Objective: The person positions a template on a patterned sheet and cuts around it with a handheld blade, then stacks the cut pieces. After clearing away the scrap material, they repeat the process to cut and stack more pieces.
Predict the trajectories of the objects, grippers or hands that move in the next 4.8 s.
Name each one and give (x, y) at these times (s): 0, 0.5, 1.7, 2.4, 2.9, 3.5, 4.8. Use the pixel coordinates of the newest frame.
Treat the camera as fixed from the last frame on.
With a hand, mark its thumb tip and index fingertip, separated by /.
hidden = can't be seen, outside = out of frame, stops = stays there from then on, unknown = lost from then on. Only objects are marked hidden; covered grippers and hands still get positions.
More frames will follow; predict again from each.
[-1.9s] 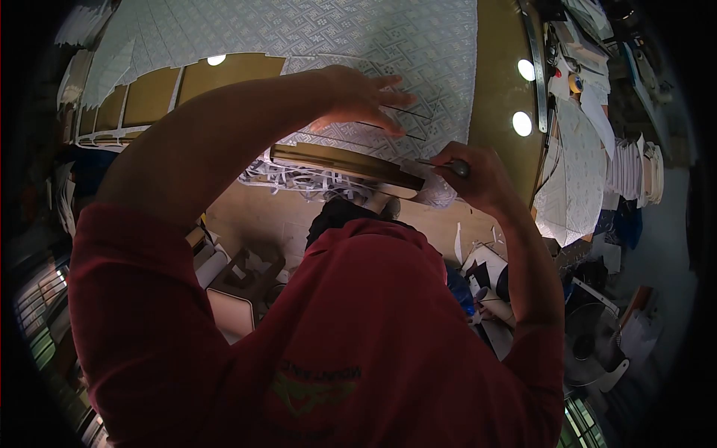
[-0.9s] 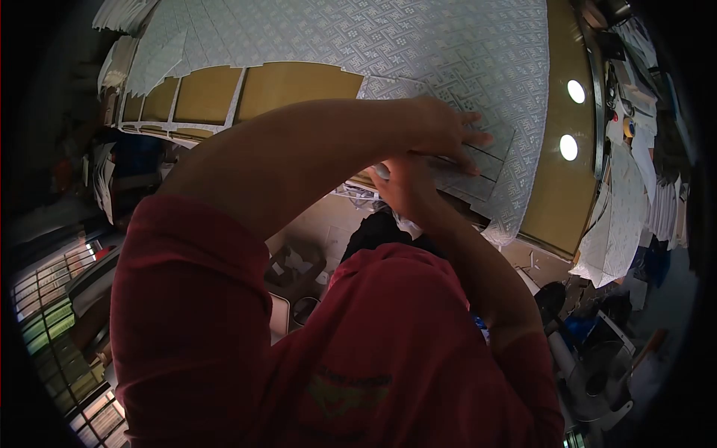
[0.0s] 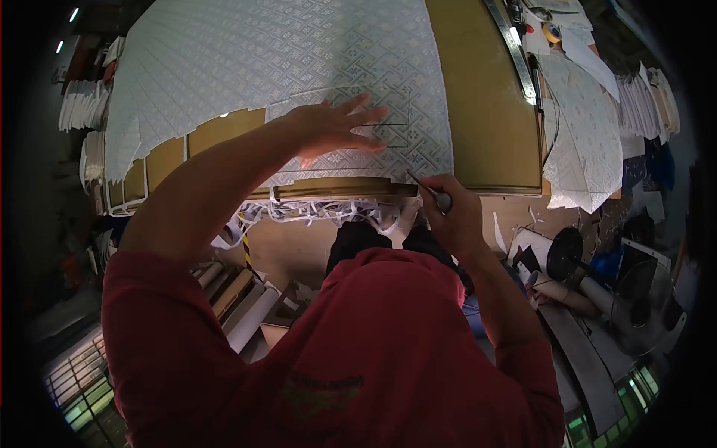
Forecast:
handheld cutting blade: (432, 193) (424, 187) (416, 190) (420, 110) (438, 84) (421, 80) (392, 104)
left hand: (317, 152)/(381, 147) (304, 158)/(378, 151) (304, 155)/(377, 147) (311, 153)/(377, 146) (348, 146)/(378, 147) (337, 140)/(381, 149) (365, 152)/(385, 141)
right hand: (423, 191)/(426, 181) (416, 180)/(423, 178) (407, 184)/(415, 184) (413, 108)/(420, 106) (435, 89)/(432, 85) (415, 88)/(416, 84) (384, 101)/(393, 100)

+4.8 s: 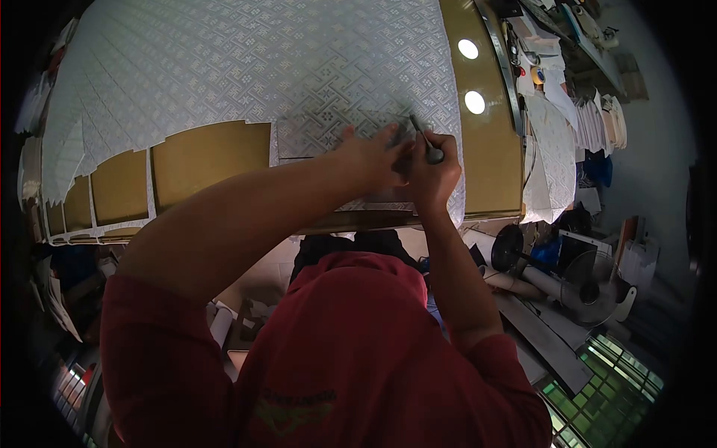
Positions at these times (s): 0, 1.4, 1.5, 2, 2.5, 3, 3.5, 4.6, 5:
handheld cutting blade: (426, 141) (345, 97) (330, 98) (325, 84) (298, 81) (323, 84) (324, 104) (280, 91) (260, 104)
clear template with dark lines: (347, 164) (349, 163) (347, 164) (349, 160) (339, 161) (342, 157) (343, 160) (337, 163) (332, 163)
left hand: (389, 185)/(404, 172) (399, 186)/(410, 157) (394, 193)/(408, 166) (389, 187)/(410, 180) (396, 199)/(408, 161) (388, 188)/(410, 181) (404, 185)/(410, 151) (405, 186)/(413, 156) (364, 208)/(409, 182)
right hand: (419, 137)/(427, 136) (340, 104)/(340, 95) (325, 105)/(324, 96) (325, 96)/(324, 91) (306, 92)/(301, 89) (321, 92)/(320, 89) (317, 112)/(318, 102) (284, 102)/(281, 96) (274, 113)/(263, 111)

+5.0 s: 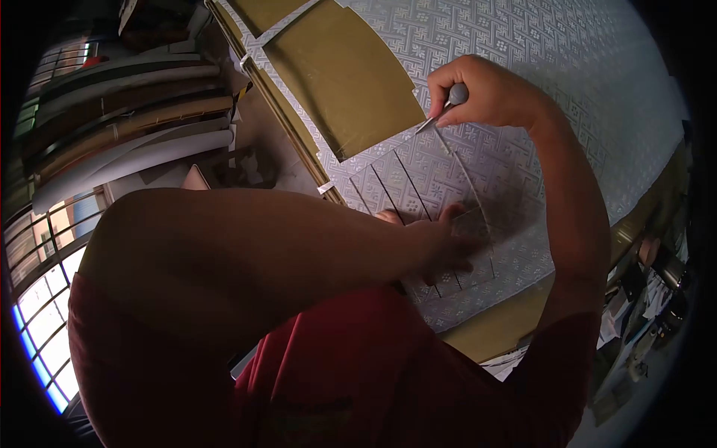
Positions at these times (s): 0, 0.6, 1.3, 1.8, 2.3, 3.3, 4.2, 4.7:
handheld cutting blade: (445, 108) (386, 150) (499, 309) (476, 300) (464, 284) (520, 271) (520, 295) (514, 292)
clear template with dark lines: (418, 213) (420, 214) (431, 215) (433, 221) (425, 204) (466, 23) stops
cut patterned piece: hidden hidden hidden hidden hidden (424, 231) (433, 225) (387, 135)
left hand: (391, 252)/(434, 279) (407, 267)/(446, 276) (414, 214)/(442, 168) (408, 225)/(436, 183) (366, 173)/(367, 140) (364, 182)/(375, 149) (402, 177)/(395, 164) (313, 122)/(314, 107)
right hand: (443, 128)/(439, 115) (380, 178)/(378, 167) (495, 298)/(504, 287) (456, 297)/(464, 291) (429, 280)/(449, 275) (496, 257)/(515, 257) (500, 285)/(517, 287) (502, 286)/(517, 285)

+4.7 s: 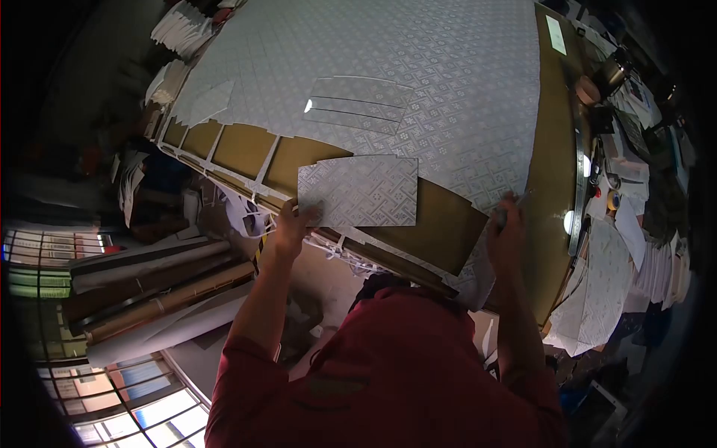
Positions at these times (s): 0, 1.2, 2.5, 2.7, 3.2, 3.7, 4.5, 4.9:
handheld cutting blade: (506, 209) (382, 235) (302, 169) (237, 169) (191, 173) (199, 147) (206, 108) (196, 105)
cut patterned piece: (358, 192) (221, 264) (168, 190) (173, 165) (189, 122) (202, 105) (188, 105) (183, 103)
small stack of cut patterned pieces: (206, 102) (206, 102) (206, 102) (206, 102) (206, 102) (206, 102) (194, 108) (187, 105)
left hand: (312, 207)/(309, 201) (226, 287)/(221, 285) (165, 211)/(163, 207) (167, 184)/(168, 179) (177, 141)/(180, 134) (191, 123)/(195, 119) (185, 115)/(184, 119) (179, 109)/(182, 105)
right hand: (496, 214)/(502, 203) (370, 236)/(374, 222) (297, 169)/(298, 158) (234, 174)/(234, 167) (190, 181)/(186, 173) (197, 155)/(196, 149) (204, 114)/(204, 104) (195, 110)/(197, 101)

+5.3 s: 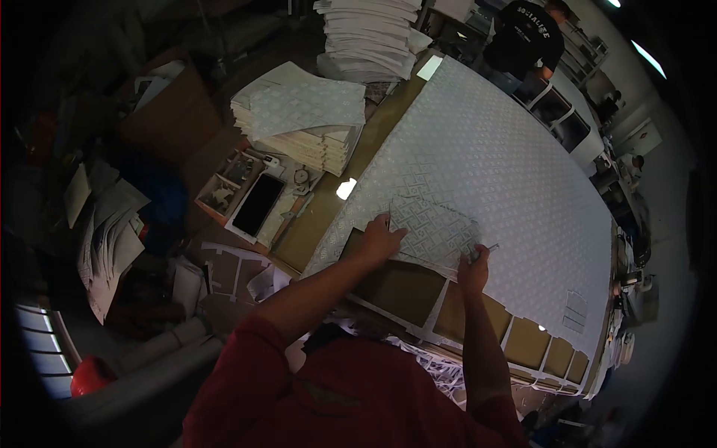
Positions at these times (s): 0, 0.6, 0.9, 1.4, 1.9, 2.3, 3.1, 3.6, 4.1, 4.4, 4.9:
handheld cutting blade: (482, 253) (486, 265) (479, 286) (466, 302) (468, 305) (466, 304) (469, 302) (472, 334) (486, 428) (493, 421) (540, 389)
cut patterned piece: (434, 232) (427, 257) (425, 275) (344, 98) (302, 102) (303, 97) (313, 98) stops
small stack of cut patterned pieces: (434, 235) (432, 259) (429, 277) (344, 98) (302, 101) (303, 97) (313, 98) stops
left hand: (405, 229)/(390, 219) (397, 271)/(395, 251) (393, 287)/(388, 268) (299, 107)/(290, 94) (268, 111)/(244, 104) (264, 92)/(248, 97) (339, 183)/(338, 163) (430, 326)/(441, 300) (457, 345)/(460, 326) (480, 345)/(487, 325) (487, 333)/(492, 315)
right hand: (464, 256)/(478, 246) (470, 272)/(485, 253) (463, 289)/(481, 273) (450, 304)/(465, 290) (452, 307)/(466, 294) (453, 305)/(466, 293) (450, 305)/(463, 295) (457, 338)/(466, 333) (485, 421)/(487, 420) (492, 412)/(496, 410) (534, 387)/(541, 383)

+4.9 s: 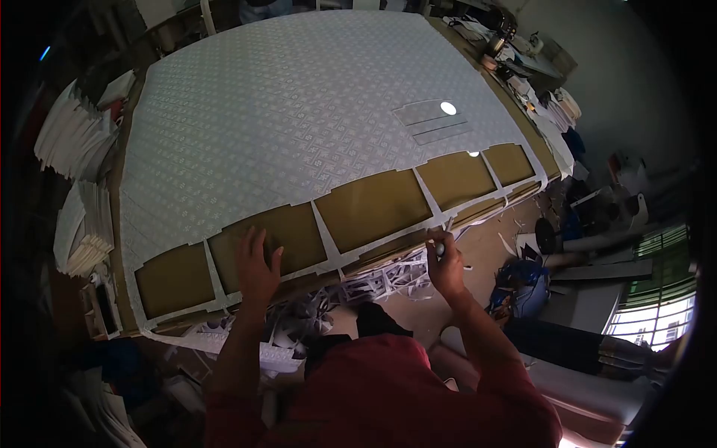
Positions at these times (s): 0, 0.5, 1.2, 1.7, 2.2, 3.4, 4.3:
handheld cutting blade: (443, 241) (449, 130) (318, 143) (229, 237) (134, 282) hidden (130, 284)
clear template with dark lines: (432, 121) (427, 115) (300, 105) stops
long patterned scrap strip: (213, 343) (213, 343) (213, 343) (213, 343) (213, 343) (216, 360) (178, 353)
left hand: (279, 250)/(262, 232) (275, 245)/(256, 230) (274, 246)/(257, 232) (261, 313)/(243, 307) (276, 391)/(264, 392) (203, 346)/(202, 343) (216, 373)/(198, 363)
right hand: (431, 244)/(435, 233) (433, 140)/(441, 126) (308, 167)/(308, 149) (233, 259)/(225, 242) (140, 301)/(133, 285) (140, 285)/(135, 274) (135, 295)/(129, 286)

